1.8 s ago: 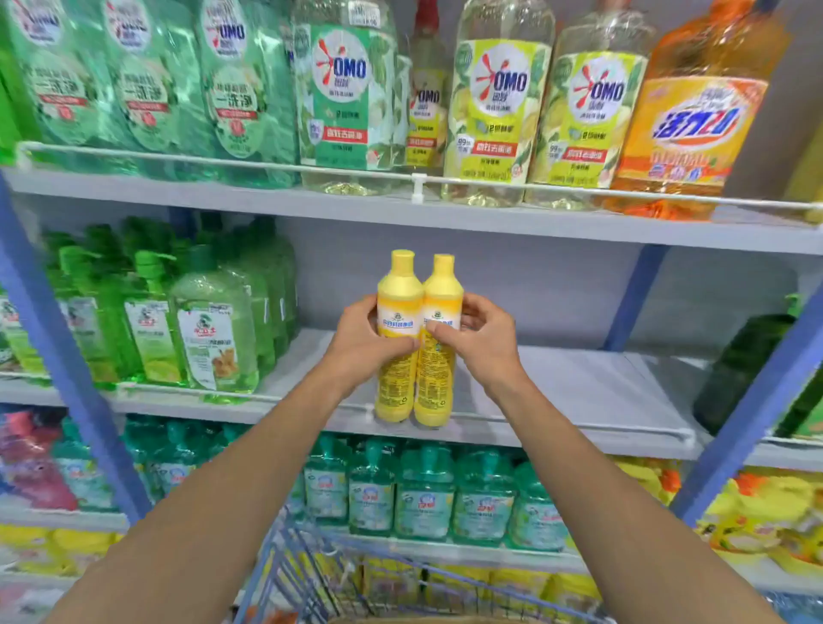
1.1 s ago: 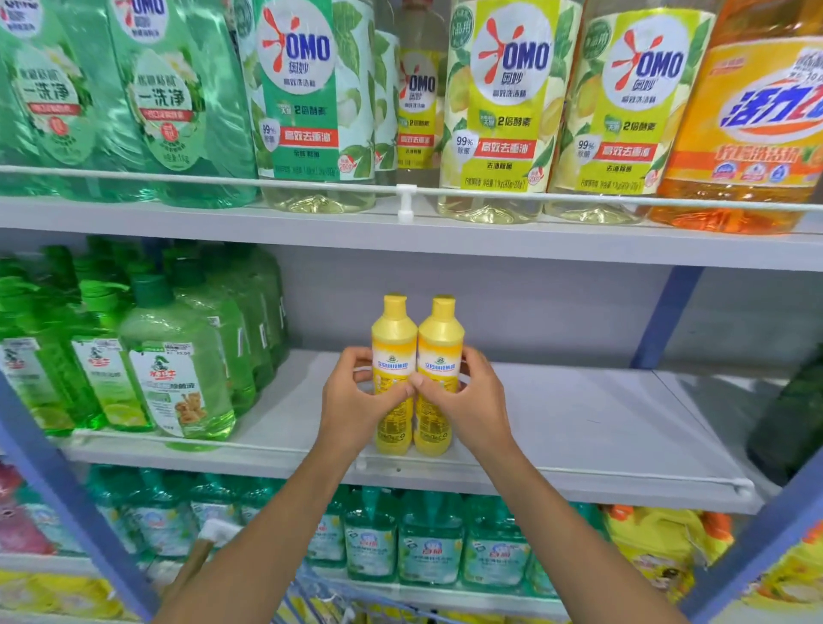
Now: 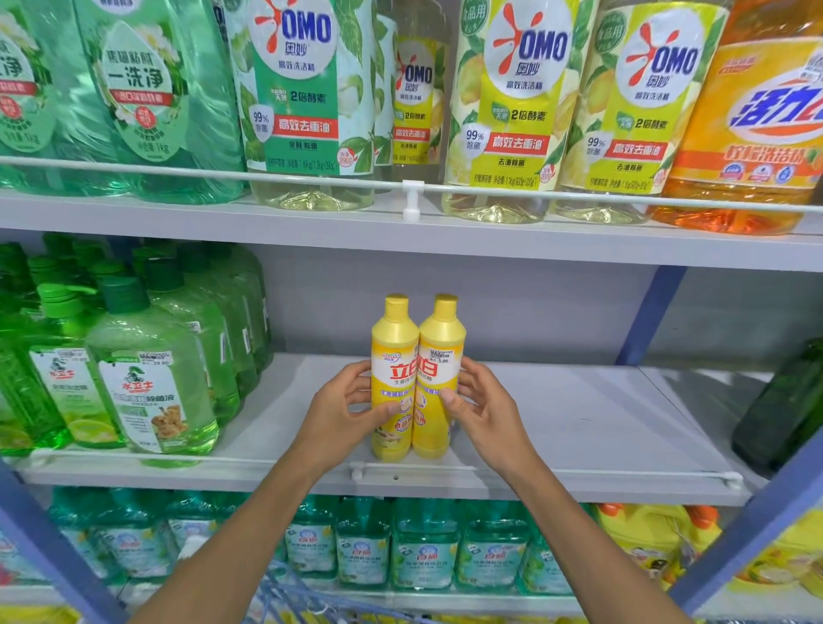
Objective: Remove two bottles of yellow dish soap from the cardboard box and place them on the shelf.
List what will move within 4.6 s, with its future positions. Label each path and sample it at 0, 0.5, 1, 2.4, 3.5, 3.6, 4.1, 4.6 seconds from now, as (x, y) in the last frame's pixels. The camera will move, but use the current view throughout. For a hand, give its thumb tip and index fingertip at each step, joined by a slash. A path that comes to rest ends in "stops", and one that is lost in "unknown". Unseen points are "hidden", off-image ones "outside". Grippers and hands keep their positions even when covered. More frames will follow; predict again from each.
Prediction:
yellow dish soap bottle: (393, 378) (400, 365) (402, 320) (401, 309) (404, 293) stops
yellow dish soap bottle: (437, 377) (443, 370) (439, 322) (435, 310) (434, 294) stops
left hand: (402, 411)/(386, 369) (412, 407)/(396, 380) (417, 374)/(401, 358) (416, 361)/(397, 347) (397, 571)/(368, 499) outside/(369, 546) outside outside
right hand: (438, 396)/(449, 362) (425, 418)/(447, 394) (418, 373)/(438, 359) (418, 359)/(433, 343) (420, 558)/(450, 477) (422, 620)/(456, 524) outside outside

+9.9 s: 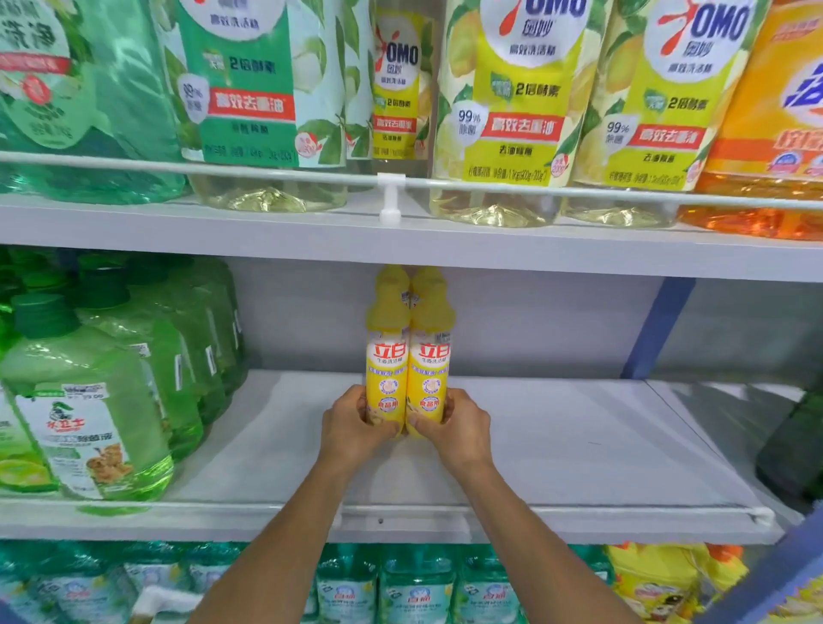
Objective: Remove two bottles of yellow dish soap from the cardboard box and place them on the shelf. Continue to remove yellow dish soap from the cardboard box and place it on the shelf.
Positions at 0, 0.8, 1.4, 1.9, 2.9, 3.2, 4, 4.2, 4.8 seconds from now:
yellow dish soap bottle: (387, 360) (391, 342) (390, 337) (385, 335) (391, 289) stops
yellow dish soap bottle: (430, 362) (432, 345) (430, 340) (421, 338) (426, 290) stops
left hand: (409, 427)/(386, 400) (407, 398)/(382, 379) (406, 393)/(383, 376) (404, 410)/(379, 384) outside outside outside outside outside
right hand: (409, 414)/(430, 399) (407, 391)/(429, 379) (408, 390)/(426, 379) (419, 402)/(426, 391) outside outside outside outside outside

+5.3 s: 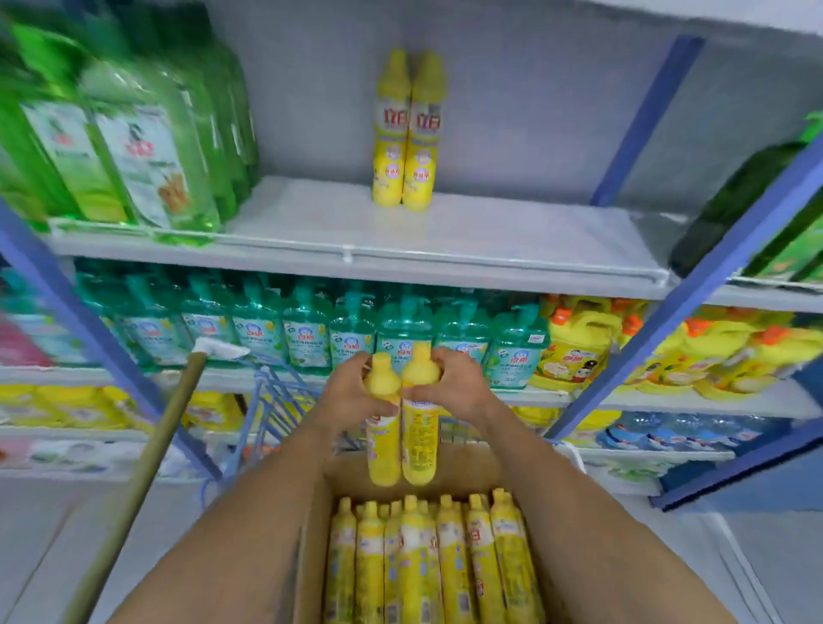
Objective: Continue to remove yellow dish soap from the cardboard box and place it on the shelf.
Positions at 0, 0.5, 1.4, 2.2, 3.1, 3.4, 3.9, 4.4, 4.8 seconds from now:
yellow dish soap bottle: (382, 422) (371, 237) (400, 156) (393, 164) (390, 166) (389, 163) (389, 164) (391, 148) (392, 144)
yellow dish soap bottle: (420, 414) (423, 238) (437, 164) (432, 167) (430, 170) (428, 169) (427, 171) (426, 153) (427, 151)
left hand: (402, 415)/(379, 373) (400, 224)/(379, 171) (418, 157)/(392, 122) (406, 219)/(387, 188) (400, 225)/(384, 194) (402, 219)/(382, 196) (398, 223)/(380, 202) (401, 206)/(384, 191) (403, 204)/(385, 184)
right hand: (400, 398)/(419, 374) (403, 205)/(422, 177) (422, 150)/(450, 130) (423, 210)/(437, 183) (414, 216)/(432, 194) (414, 216)/(428, 191) (405, 223)/(426, 211) (407, 199)/(422, 193) (406, 197)/(420, 189)

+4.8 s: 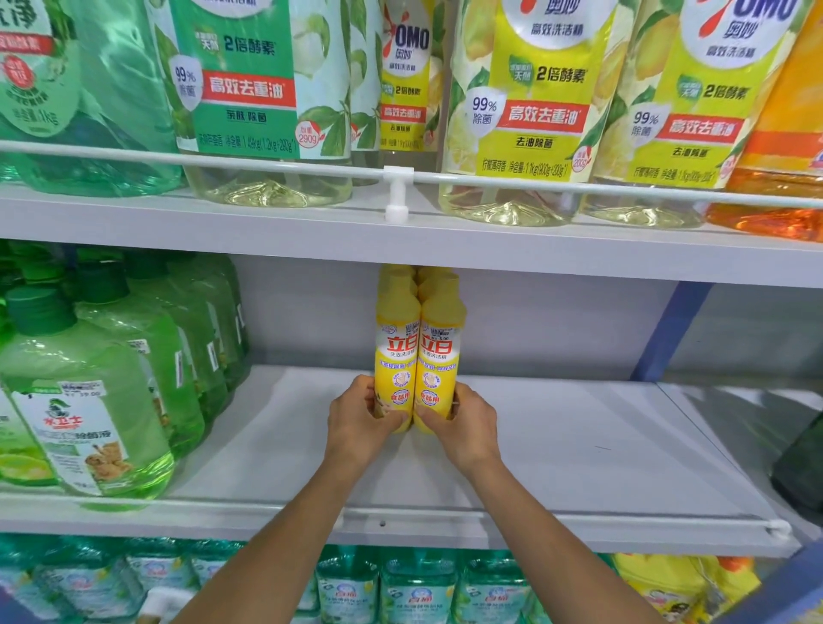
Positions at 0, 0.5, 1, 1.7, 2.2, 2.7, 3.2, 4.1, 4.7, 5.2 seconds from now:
yellow dish soap bottle: (396, 355) (398, 354) (399, 360) (397, 298) stops
yellow dish soap bottle: (438, 356) (439, 356) (440, 359) (444, 304) stops
yellow dish soap bottle: hidden hidden hidden hidden outside outside outside outside outside (372, 602)
yellow dish soap bottle: hidden hidden hidden hidden outside outside outside outside outside (460, 613)
left hand: (410, 415)/(389, 389) (411, 408)/(388, 386) (405, 414)/(380, 387) outside outside outside outside outside outside (418, 513)/(403, 430)
right hand: (414, 406)/(432, 389) (416, 405)/(431, 388) (422, 413)/(434, 396) outside/(487, 587) outside outside outside outside outside (449, 515)/(465, 438)

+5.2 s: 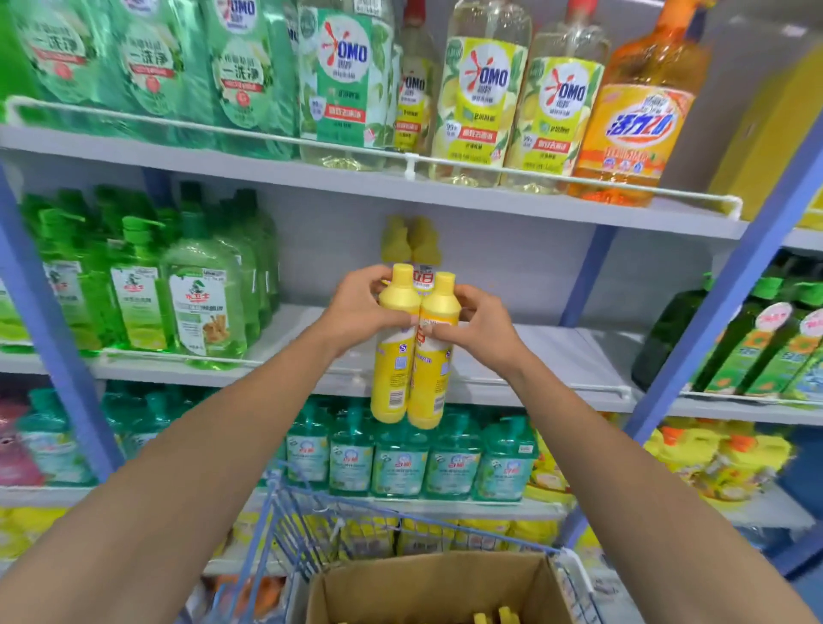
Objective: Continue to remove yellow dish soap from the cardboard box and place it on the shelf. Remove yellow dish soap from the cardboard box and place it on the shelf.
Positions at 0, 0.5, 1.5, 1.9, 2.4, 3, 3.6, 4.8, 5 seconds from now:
yellow dish soap bottle: (395, 345) (391, 301) (397, 308) (396, 308) (397, 310) (394, 310) (393, 304) (395, 297) (396, 297)
yellow dish soap bottle: (433, 352) (428, 298) (430, 308) (429, 309) (431, 309) (428, 310) (425, 305) stops
left hand: (413, 326)/(407, 289) (410, 282)/(395, 253) (407, 333)/(390, 312) (406, 331)/(392, 313) (397, 348)/(393, 320) (399, 355)/(387, 331) (403, 343)/(385, 326) (404, 335)/(385, 320) (403, 335)/(385, 321)
right hand: (428, 335)/(438, 303) (414, 282)/(429, 253) (413, 341)/(433, 320) (422, 345)/(429, 319) (414, 339)/(435, 319) (408, 349)/(428, 332) (406, 342)/(425, 330) (408, 335)/(424, 325) (409, 336)/(425, 327)

